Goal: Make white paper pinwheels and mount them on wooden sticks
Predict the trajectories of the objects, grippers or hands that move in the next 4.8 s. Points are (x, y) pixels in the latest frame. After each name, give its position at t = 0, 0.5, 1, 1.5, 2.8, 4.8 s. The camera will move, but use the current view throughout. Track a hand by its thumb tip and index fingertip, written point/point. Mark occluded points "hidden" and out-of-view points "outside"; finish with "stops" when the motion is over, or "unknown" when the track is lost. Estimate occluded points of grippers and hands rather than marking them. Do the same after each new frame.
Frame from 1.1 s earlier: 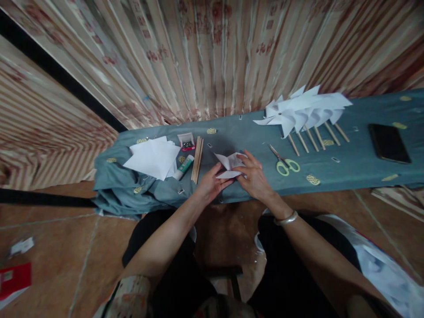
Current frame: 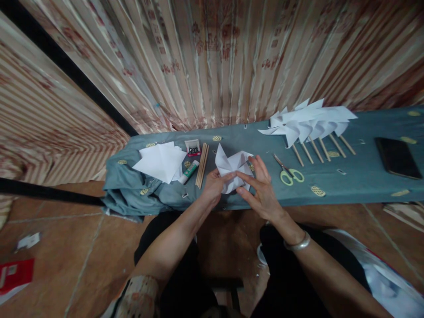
white paper pinwheel: (234, 169) (234, 171) (235, 165) (238, 164) (224, 168) (205, 167)
left hand: (239, 174)/(233, 169) (240, 175)/(234, 171) (235, 168)/(232, 163) (240, 168)/(233, 162) (223, 173)/(220, 165) (205, 170)/(210, 163)
right hand: (236, 188)/(234, 174) (244, 183)/(235, 175) (251, 173)/(250, 161) (242, 171)/(241, 168) (221, 173)/(228, 175) (199, 169)/(203, 158)

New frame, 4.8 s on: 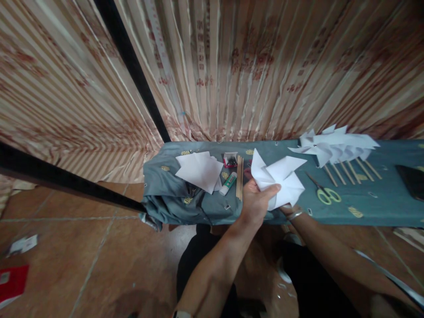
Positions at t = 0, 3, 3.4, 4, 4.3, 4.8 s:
white paper pinwheel: (277, 180) (260, 171) (258, 170) (275, 168) (269, 161) (271, 159)
left hand: (288, 184)/(276, 176) (267, 174)/(258, 167) (265, 174)/(252, 169) (283, 172)/(268, 165) (277, 165)/(264, 161) (279, 162)/(266, 161)

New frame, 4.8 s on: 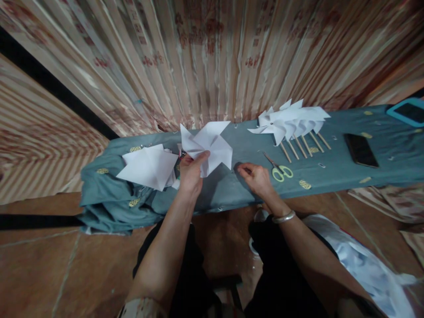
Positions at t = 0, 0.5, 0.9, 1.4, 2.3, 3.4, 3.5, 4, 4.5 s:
white paper pinwheel: (208, 148) (210, 152) (211, 152) (216, 152) (217, 153) (218, 156) (220, 155) (226, 159) (234, 161)
left hand: (213, 151)/(206, 151) (214, 154)/(206, 152) (216, 155)/(209, 153) (220, 157)/(213, 154) (223, 157)/(216, 155) (223, 158)/(216, 156) (223, 159)/(216, 157) (230, 164)/(225, 161) (237, 167)/(233, 165)
right hand: (239, 169)/(236, 170) (233, 174)/(231, 175) (235, 177)/(232, 178) (235, 179)/(231, 180) (239, 182)/(233, 183) (242, 180)/(237, 182) (243, 179)/(238, 181) (245, 170)/(243, 171) (239, 168)/(238, 168)

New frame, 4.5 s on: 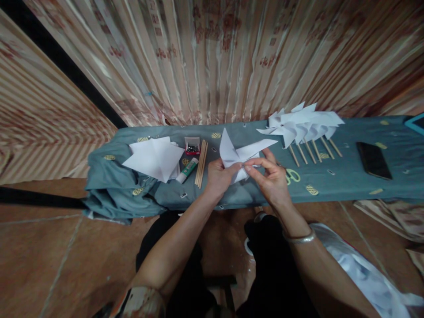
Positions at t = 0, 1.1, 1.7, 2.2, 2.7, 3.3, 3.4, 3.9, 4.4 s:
white paper pinwheel: (241, 158) (241, 161) (241, 162) (241, 162) (241, 164) (246, 169) stops
small metal thumbtack: (244, 164) hidden (245, 165) (246, 166) (244, 168) (247, 171) (248, 172) hidden hidden
left hand: (244, 164)/(240, 162) (242, 166)/(240, 167) (248, 171)/(242, 168) (250, 169)/(243, 167) (248, 167)/(242, 166) (250, 172)/(244, 169) (251, 174)/(245, 171) stops

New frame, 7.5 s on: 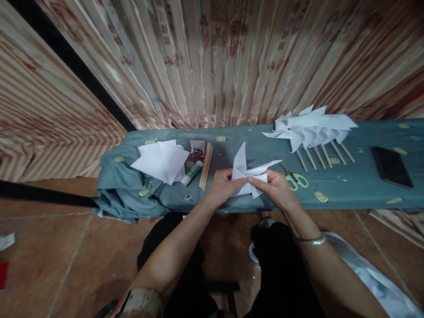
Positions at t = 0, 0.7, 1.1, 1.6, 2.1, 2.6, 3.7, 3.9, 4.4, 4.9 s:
white paper pinwheel: (248, 177) (253, 173) (255, 173) (254, 176) (260, 187) (279, 182) (275, 180) (270, 175) (266, 173) (263, 173)
wooden stick: (208, 169) (209, 165) (208, 165) (213, 169) (235, 169) (249, 176) (249, 181) (244, 180) (240, 183) (237, 182)
left hand: (250, 181)/(247, 178) (212, 170)/(215, 164) (208, 170)/(210, 167) (210, 172)/(213, 169) (235, 174)/(233, 174) (247, 182)/(237, 193) (243, 187)/(242, 186) (239, 185)/(242, 183) (235, 186)/(242, 184) (233, 185)/(240, 184)
right hand: (246, 181)/(247, 176) (256, 176)/(259, 172) (258, 177)/(258, 174) (257, 180)/(257, 177) (263, 187)/(256, 186) (283, 182)/(275, 177) (279, 180)/(276, 176) (275, 176)/(273, 173) (268, 172)/(266, 169) (266, 172)/(263, 170)

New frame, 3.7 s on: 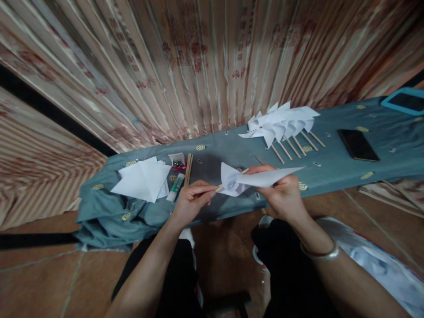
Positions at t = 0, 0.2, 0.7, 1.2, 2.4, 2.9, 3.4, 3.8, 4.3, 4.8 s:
white paper pinwheel: (245, 180) (241, 176) (240, 175) (237, 175) (240, 176) (240, 177) stops
wooden stick: (224, 185) (220, 186) (217, 189) (214, 189) (217, 200) (218, 202) (218, 210) (220, 207) (219, 206) (225, 211)
left hand: (218, 193)/(219, 192) (215, 192)/(219, 189) (213, 193)/(220, 190) (211, 193)/(218, 190) (218, 202)/(225, 194) (223, 202)/(225, 200) (232, 211)/(227, 208) (222, 209)/(228, 204) (226, 206)/(230, 202) (231, 207)/(233, 213)
right hand: (248, 180)/(246, 176) (245, 177)/(245, 174) (240, 174)/(241, 171) (238, 174)/(238, 172) (240, 178)/(241, 175) (240, 179)/(242, 176) stops

